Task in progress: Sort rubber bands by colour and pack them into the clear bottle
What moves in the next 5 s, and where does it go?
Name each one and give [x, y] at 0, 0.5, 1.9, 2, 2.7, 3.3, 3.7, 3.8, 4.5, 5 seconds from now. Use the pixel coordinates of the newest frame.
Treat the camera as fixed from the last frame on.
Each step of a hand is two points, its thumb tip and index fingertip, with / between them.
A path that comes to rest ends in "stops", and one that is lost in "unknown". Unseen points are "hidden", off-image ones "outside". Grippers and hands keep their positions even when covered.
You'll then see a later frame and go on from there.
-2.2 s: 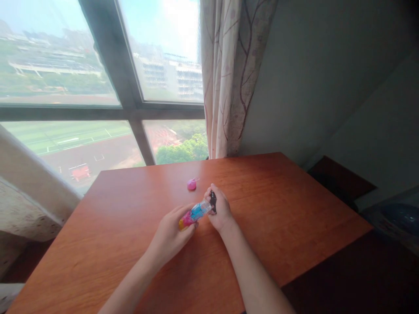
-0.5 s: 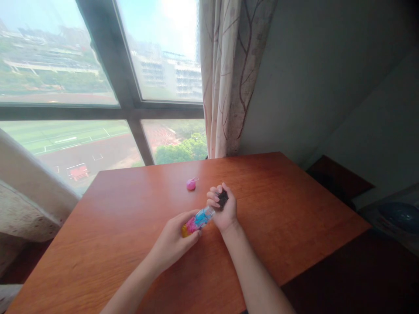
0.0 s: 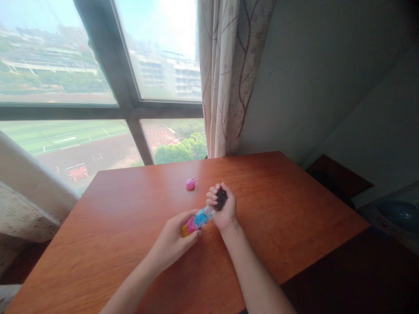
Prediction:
bunch of black rubber bands: [221, 199] [218, 200] [210, 205] [211, 205] [212, 207] [214, 205] [213, 205] [212, 206] [209, 213] [212, 208]
right hand: [221, 183]/[220, 190] [218, 183]/[216, 191] [210, 196]/[210, 188] [210, 197]/[209, 189] [213, 198]/[212, 199] [225, 185]/[212, 193] [219, 187]/[209, 187] [215, 189]/[209, 185] [206, 203]/[211, 201] [216, 195]/[213, 195]

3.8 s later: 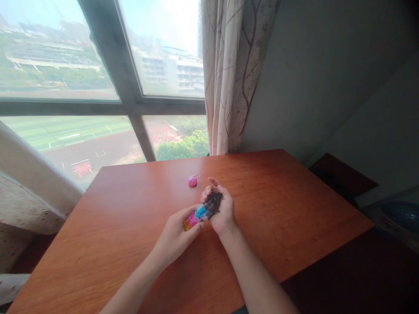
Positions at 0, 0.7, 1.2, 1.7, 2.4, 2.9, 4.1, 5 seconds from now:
bunch of black rubber bands: [214, 202] [211, 210] [214, 205] [210, 210] [212, 207] [217, 207] [213, 203] [209, 206]
right hand: [217, 186]/[211, 182] [208, 199]/[213, 198] [218, 192]/[215, 192] [207, 198]/[212, 195] [217, 189]/[215, 191] [225, 181]/[221, 183] [218, 186]/[211, 182] [207, 203]/[212, 194]

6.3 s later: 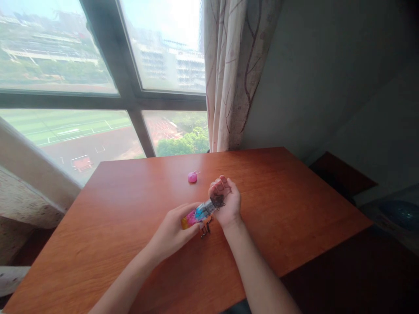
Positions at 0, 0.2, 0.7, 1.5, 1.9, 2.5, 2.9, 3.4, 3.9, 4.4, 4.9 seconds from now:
bunch of black rubber bands: [217, 201] [218, 201] [214, 203] [209, 202] [207, 204] [213, 203] [214, 204] [216, 208] stops
right hand: [225, 179]/[223, 179] [226, 177]/[223, 179] [221, 181]/[214, 172] [210, 197]/[213, 176] [205, 201]/[203, 183] [218, 182]/[211, 180] [227, 177]/[213, 179] [231, 176]/[219, 181] [232, 178]/[215, 182] [223, 186]/[200, 179] [239, 175]/[222, 169]

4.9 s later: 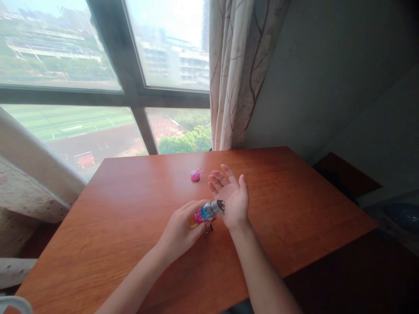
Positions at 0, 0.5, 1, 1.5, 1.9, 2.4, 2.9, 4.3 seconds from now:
clear bottle of coloured rubber bands: [204, 214] [195, 206] [192, 203] [192, 204] [192, 203] [192, 203] stops
bunch of black rubber bands: [218, 207] [204, 197] [201, 193] [200, 194] [201, 194] [201, 194] [202, 194] [205, 197]
left hand: [208, 221]/[214, 206] [203, 214]/[204, 198] [200, 211]/[200, 195] [199, 211]/[200, 195] [199, 211]/[200, 197] [199, 211]/[200, 196] [199, 211]/[200, 198] [200, 214]/[204, 199]
right hand: [243, 174]/[226, 167] [239, 177]/[235, 176] [226, 196]/[221, 196] [219, 210]/[212, 209] [217, 204]/[212, 208] [214, 211]/[212, 212] [216, 219]/[209, 222] [218, 198]/[218, 194]

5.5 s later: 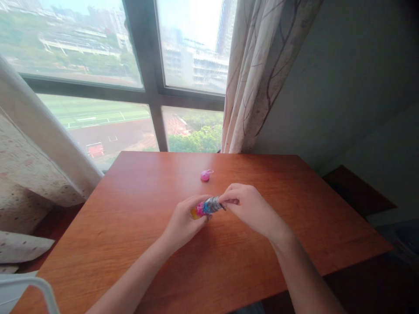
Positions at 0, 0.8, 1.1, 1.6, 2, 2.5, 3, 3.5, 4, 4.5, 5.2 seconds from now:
clear bottle of coloured rubber bands: [205, 208] [208, 212] [206, 209] [204, 206] [204, 202] [201, 204] [204, 203] [203, 205] [201, 214] [202, 215] [204, 206]
pink bottle cap: [206, 176] [206, 176] [206, 176] [206, 176] [206, 176] [213, 178] [222, 184] [216, 188] [216, 188] [217, 189] [217, 195]
bunch of black rubber bands: [214, 204] [217, 209] [215, 205] [213, 202] [211, 194] [208, 194] [212, 197] [210, 196] [210, 198] stops
left hand: [208, 216]/[216, 202] [208, 217]/[217, 203] [210, 217]/[218, 202] [212, 214]/[215, 197] [211, 210]/[212, 195] [209, 207]/[210, 197] [210, 211]/[212, 199] [210, 208]/[211, 199] [212, 206]/[212, 210] [212, 205]/[214, 211] [209, 212]/[211, 205]
right hand: [224, 202]/[217, 207] [223, 206]/[226, 207] [220, 203]/[222, 204] [227, 198]/[221, 200] [215, 184]/[213, 170] [209, 179]/[208, 173] [227, 179]/[217, 178] [217, 188]/[211, 183] [218, 190]/[211, 183] [220, 192]/[213, 184] [217, 194]/[211, 192]

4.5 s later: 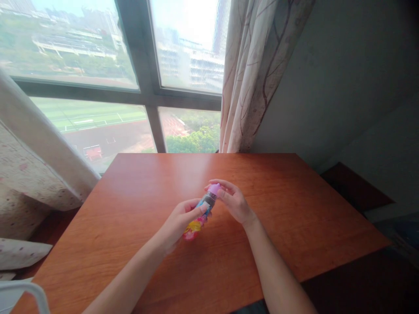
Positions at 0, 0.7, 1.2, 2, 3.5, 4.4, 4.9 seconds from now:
clear bottle of coloured rubber bands: [200, 216] [202, 207] [208, 215] [206, 212] [201, 206] [191, 198] [225, 185]
pink bottle cap: [214, 189] [215, 195] [223, 205] [219, 203] [213, 194] [175, 182] [216, 173]
bunch of black rubber bands: [209, 200] [209, 202] [215, 211] [213, 208] [207, 201] [182, 191] [220, 179]
left hand: [210, 206]/[212, 212] [207, 213]/[210, 206] [209, 222]/[216, 209] [211, 218]/[215, 211] [208, 211]/[210, 203] [194, 191]/[191, 189] [198, 196]/[196, 198]
right hand: [218, 192]/[211, 184] [215, 194]/[209, 192] [214, 194]/[211, 191] [215, 195]/[212, 190] [211, 196]/[209, 187] [197, 214]/[196, 193] [226, 189]/[228, 184]

